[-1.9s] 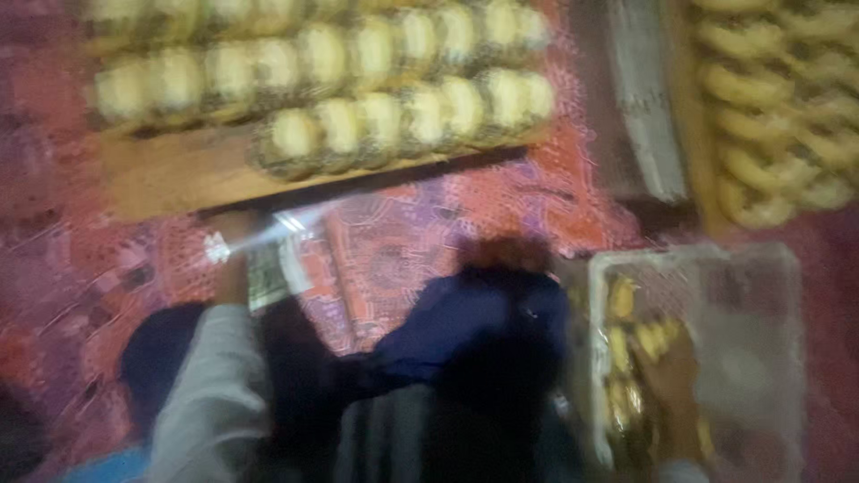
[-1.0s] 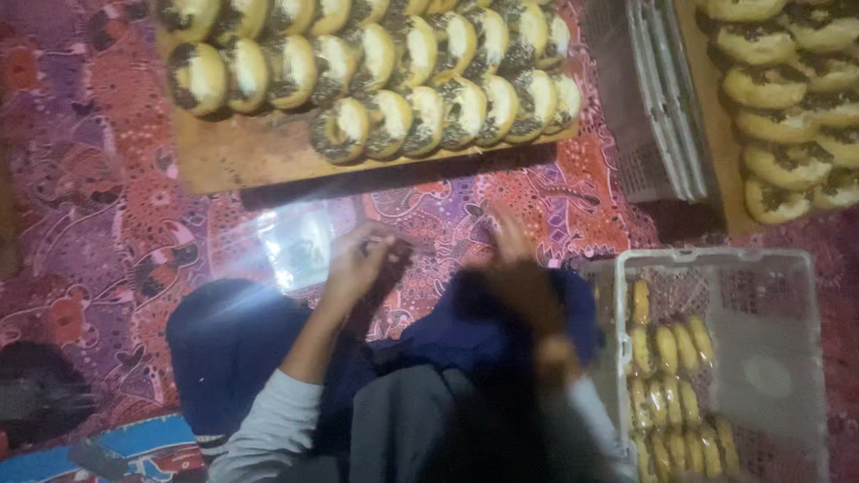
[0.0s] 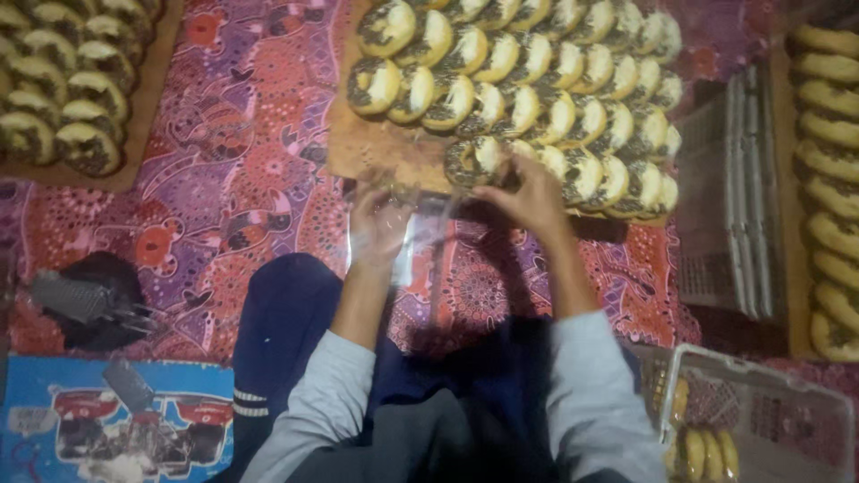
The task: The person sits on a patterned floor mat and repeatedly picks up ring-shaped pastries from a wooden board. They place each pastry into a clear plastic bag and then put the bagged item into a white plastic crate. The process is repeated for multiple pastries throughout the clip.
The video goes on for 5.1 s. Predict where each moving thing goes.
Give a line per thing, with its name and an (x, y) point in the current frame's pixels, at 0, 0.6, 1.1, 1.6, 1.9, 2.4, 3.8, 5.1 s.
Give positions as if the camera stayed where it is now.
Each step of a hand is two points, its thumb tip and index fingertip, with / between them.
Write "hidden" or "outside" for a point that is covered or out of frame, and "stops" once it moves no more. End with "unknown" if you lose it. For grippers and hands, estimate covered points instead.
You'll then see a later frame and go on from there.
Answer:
ring pastry with chocolate and cheese topping: (476, 164) (429, 218) (361, 281) (311, 337) (324, 329) (331, 337) hidden (421, 268)
ring pastry with chocolate and cheese topping: (374, 86) (374, 86) (374, 86) (374, 86) (374, 86) (374, 86) (374, 86) (396, 144)
clear plastic bag with green logo: (385, 201) (407, 212) (361, 282) (302, 336) (314, 331) (327, 338) hidden (421, 268)
clear plastic bag with green logo: hidden hidden hidden (377, 253) (377, 253) (377, 253) (400, 237) (297, 159)
left hand: (385, 193)/(375, 168) (358, 197)/(382, 170) (382, 314)/(378, 295) (291, 321)/(293, 307) (311, 325)/(313, 313) (273, 317)/(301, 303) (402, 236)/(404, 218) (259, 158)/(283, 141)
right hand: (473, 197)/(495, 159) (422, 249)/(460, 207) (383, 294)/(370, 274) (315, 327)/(306, 315) (319, 305)/(305, 276) (348, 326)/(337, 304) (407, 222)/(412, 221) (382, 162)/(417, 108)

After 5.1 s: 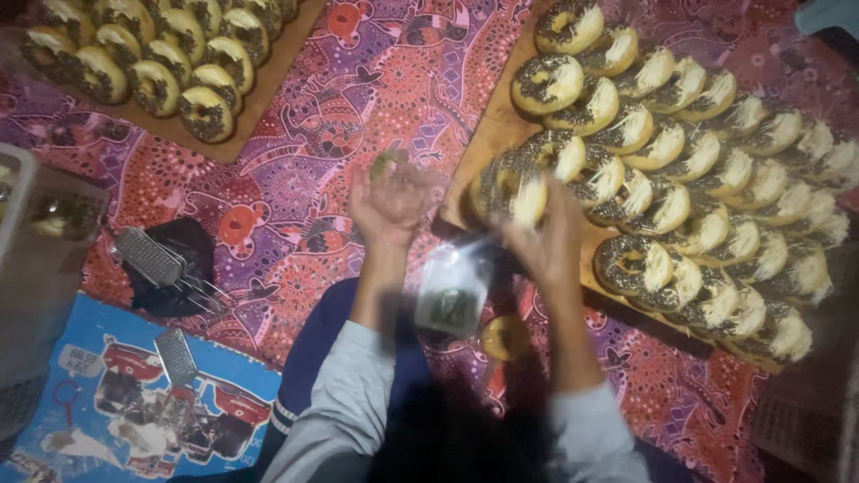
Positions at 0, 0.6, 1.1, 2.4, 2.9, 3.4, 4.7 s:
ring pastry with chocolate and cheese topping: (507, 196) (456, 238) (362, 351) (384, 319) (496, 314) hidden (516, 333)
ring pastry with chocolate and cheese topping: (552, 157) (552, 157) (552, 157) (552, 157) (552, 157) (552, 157) (516, 224)
clear plastic bag with green logo: (396, 181) (452, 238) (360, 356) (384, 322) (496, 315) hidden (517, 335)
clear plastic bag with green logo: (452, 291) (452, 291) (452, 291) (452, 291) (452, 291) (472, 288) (416, 197)
left hand: (353, 164)/(382, 153) (477, 315)/(449, 247) (340, 339)/(353, 333) (349, 342)/(350, 354) (456, 295)/(459, 289) (473, 287)/(467, 261) (363, 179)/(401, 166)
right hand: (488, 213)/(544, 165) (451, 269)/(484, 204) (384, 361)/(371, 342) (426, 330)/(425, 325) (506, 310)/(513, 298) (480, 275)/(485, 262) (499, 258)/(547, 194)

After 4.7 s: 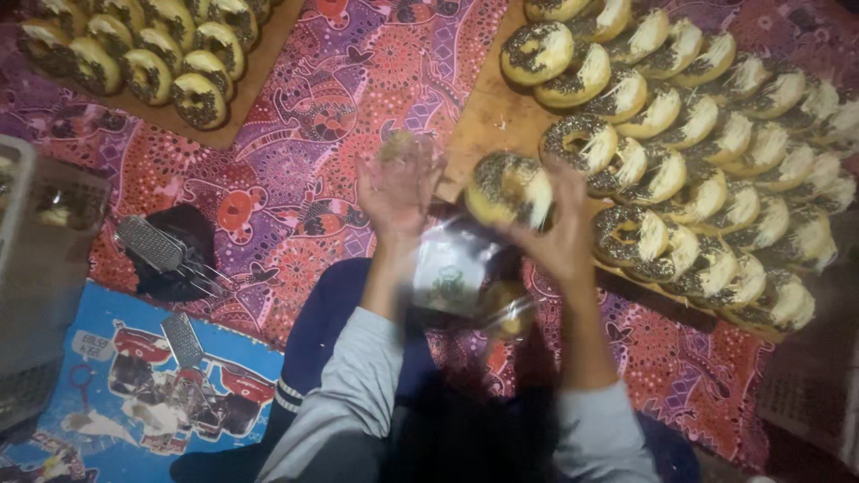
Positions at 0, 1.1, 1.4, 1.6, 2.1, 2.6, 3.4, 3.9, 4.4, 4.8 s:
ring pastry with chocolate and cheese topping: (501, 317) (501, 317) (501, 317) (501, 317) (501, 317) (501, 317) (501, 317) (509, 306) (515, 297) (522, 297)
ring pastry with chocolate and cheese topping: (506, 309) (506, 309) (506, 309) (506, 309) (506, 309) (506, 309) (506, 309) (506, 309) (518, 299) (525, 294)
ring pastry with chocolate and cheese topping: (507, 190) (455, 200) (446, 212) (392, 271) (350, 347) (382, 305) (388, 317) (476, 333) (571, 311) (529, 290)
clear plastic bag with green logo: (501, 317) (501, 317) (501, 317) (501, 317) (501, 317) (501, 317) (501, 317) (509, 306) (515, 297) (522, 297)
clear plastic bag with green logo: (506, 311) (506, 311) (506, 311) (506, 311) (506, 311) (506, 311) (506, 311) (506, 311) (518, 301) (526, 294)
clear plastic bag with green logo: (401, 164) (421, 224) (439, 212) (392, 273) (349, 345) (381, 306) (388, 317) (477, 334) (572, 311) (529, 290)
left hand: (355, 153)/(392, 139) (441, 237)/(426, 220) (468, 296)/(469, 263) (419, 298)/(423, 280) (345, 302)/(348, 290) (393, 333)/(398, 320) (351, 322)/(351, 330) (436, 327)/(439, 325) (496, 283)/(497, 272) (466, 274)/(460, 273)
right hand: (492, 227)/(540, 159) (445, 225)/(496, 164) (469, 220)/(492, 172) (434, 278)/(430, 242) (362, 327)/(356, 311) (417, 335)/(413, 301) (425, 312)/(423, 311) (477, 331)/(477, 309) (569, 313)/(574, 296) (530, 289)/(544, 280)

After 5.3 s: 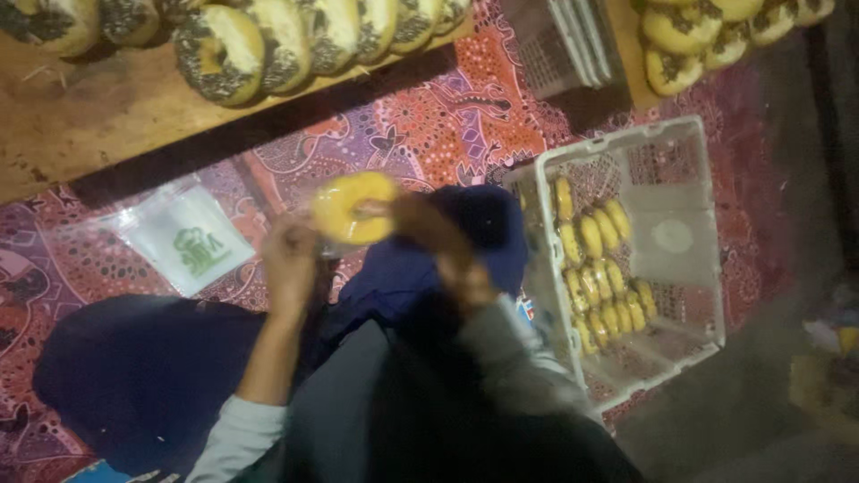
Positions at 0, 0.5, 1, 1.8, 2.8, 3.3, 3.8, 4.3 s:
ring pastry with chocolate and cheese topping: (356, 213) (622, 192) (571, 213) hidden hidden hidden hidden hidden
ring pastry with chocolate and cheese topping: (356, 211) (626, 190) (585, 210) hidden hidden hidden hidden hidden
ring pastry with chocolate and cheese topping: (356, 207) (632, 188) (599, 205) hidden hidden hidden hidden hidden
ring pastry with chocolate and cheese topping: (219, 54) (219, 54) (219, 54) (219, 54) (117, 227) (109, 316) (105, 448) (101, 427)
clear plastic bag with green logo: (356, 213) (622, 192) (571, 213) hidden hidden hidden hidden hidden
clear plastic bag with green logo: (356, 211) (626, 190) (585, 210) hidden hidden hidden hidden hidden
clear plastic bag with green logo: (353, 207) (632, 188) (599, 205) hidden hidden hidden hidden hidden
clear plastic bag with green logo: (188, 239) (188, 239) (189, 278) (129, 164) (71, 225) (101, 322) (97, 450) (92, 430)
left hand: (312, 234)/(311, 234) (96, 231)/(84, 239) (198, 263)/(199, 260) (163, 229)/(131, 200) (97, 234)/(109, 197) (143, 353)/(96, 341) (45, 455)/(46, 436) (30, 471)/(40, 443)
right hand: (382, 212)/(379, 195) (599, 189)/(642, 170) (313, 219)/(320, 198) (141, 232)/(96, 189) (114, 267)/(65, 190) (145, 318)/(106, 295) outside (51, 426)/(17, 431)

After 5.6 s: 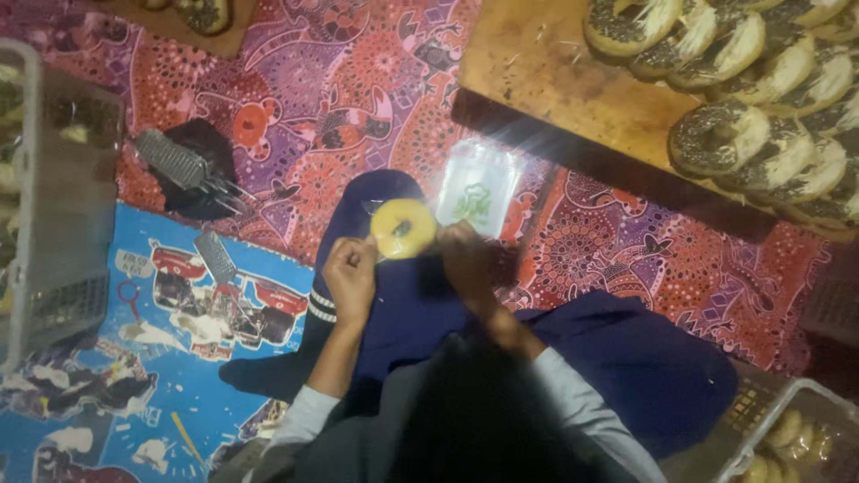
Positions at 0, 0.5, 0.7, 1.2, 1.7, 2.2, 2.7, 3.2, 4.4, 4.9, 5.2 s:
ring pastry with chocolate and cheese topping: (401, 228) (525, 223) (524, 220) stops
ring pastry with chocolate and cheese topping: (631, 20) (631, 20) (631, 20) (631, 20) (631, 20) (521, 144) (479, 114) (483, 156) (406, 219) (362, 274) (362, 257)
clear plastic bag with green logo: (401, 228) (524, 223) (524, 221) stops
clear plastic bag with green logo: (476, 190) (475, 195) (487, 186) (550, 163) (473, 96) (444, 67) (470, 90) (423, 104) (394, 228) (347, 280) (352, 258)
left hand: (370, 235)/(365, 250) (470, 185)/(476, 175) (471, 189)/(477, 185) (479, 141)/(479, 134) (434, 83)/(428, 68) (392, 64)/(428, 49) (422, 91)/(436, 46) (385, 83)/(400, 69) (397, 237)/(406, 224) (346, 241)/(357, 235) (322, 257)/(333, 243)
right hand: (443, 241)/(445, 235) (551, 195)/(559, 178) (509, 186)/(512, 166) (483, 178)/(489, 153) (529, 119)/(544, 83) (509, 176)/(562, 105) (465, 162)/(524, 101) (478, 193)/(521, 142) (424, 242)/(425, 210) (344, 264)/(340, 233) (414, 263)/(417, 223)

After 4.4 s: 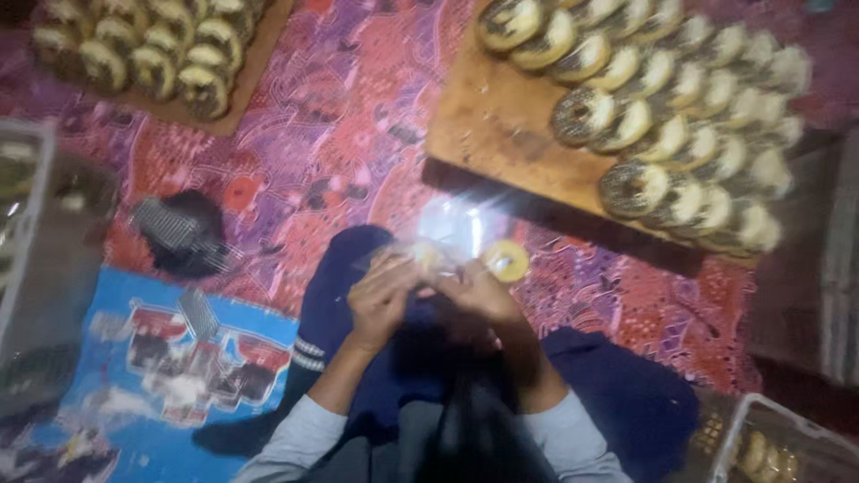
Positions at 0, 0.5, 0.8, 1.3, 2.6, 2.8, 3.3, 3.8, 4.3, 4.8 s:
ring pastry with chocolate and cheese topping: (505, 260) (505, 260) (505, 260) (505, 260) (548, 272) (649, 340) outside stops
ring pastry with chocolate and cheese topping: (416, 262) (369, 312) (368, 296) (383, 302) (569, 272) (681, 345) outside outside stops
clear plastic bag with green logo: (505, 260) (505, 260) (505, 260) (505, 260) (548, 272) (649, 340) outside stops
clear plastic bag with green logo: (413, 262) (353, 309) (357, 289) (386, 297) (584, 275) (704, 350) outside outside stops
clear plastic bag with green logo: (459, 228) (459, 228) (459, 228) (459, 228) (459, 228) (459, 228) (461, 254) (468, 258) (479, 267) (612, 290)
left hand: (411, 275)/(419, 263) (361, 283)/(369, 278) (347, 289)/(356, 278) (345, 288)/(354, 287) (525, 272)/(521, 250) (609, 321)/(599, 285) (450, 235)/(455, 215) (460, 236)/(456, 225) (471, 241)/(470, 240) (565, 304)/(579, 290)
right hand: (432, 279)/(431, 255) (364, 297)/(363, 270) (419, 304)/(419, 271) (406, 276)/(399, 273) (561, 282)/(565, 272) (620, 332)/(620, 312) (821, 474)/outside (706, 441)/(723, 439) (710, 444)/(727, 442) (590, 297)/(600, 278)

